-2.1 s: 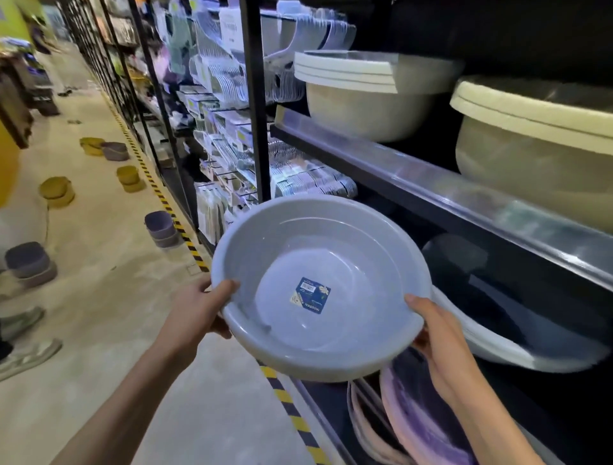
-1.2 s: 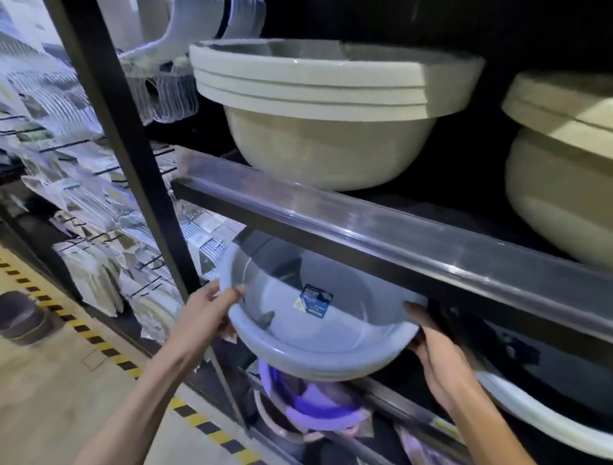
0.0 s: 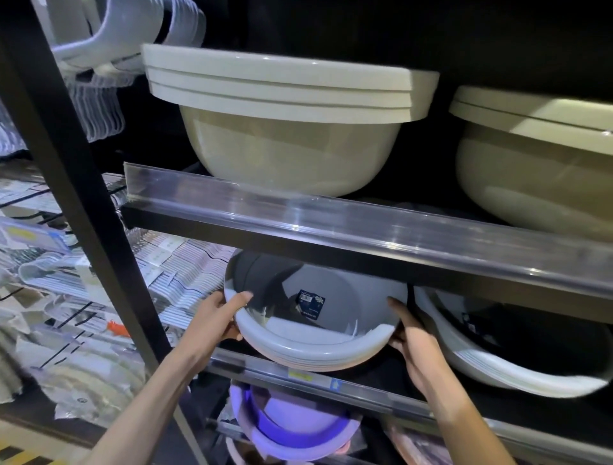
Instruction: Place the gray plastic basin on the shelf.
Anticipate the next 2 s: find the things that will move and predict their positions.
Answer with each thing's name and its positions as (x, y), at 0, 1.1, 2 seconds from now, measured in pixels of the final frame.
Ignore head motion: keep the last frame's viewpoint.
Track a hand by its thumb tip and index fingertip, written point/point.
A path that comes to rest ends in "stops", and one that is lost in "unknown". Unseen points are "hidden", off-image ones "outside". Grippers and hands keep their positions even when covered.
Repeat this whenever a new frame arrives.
gray plastic basin with blue label: (315, 305) (316, 291) (313, 286)
right hand: (386, 302)/(389, 299) (374, 313)/(374, 311) (379, 315)/(383, 311)

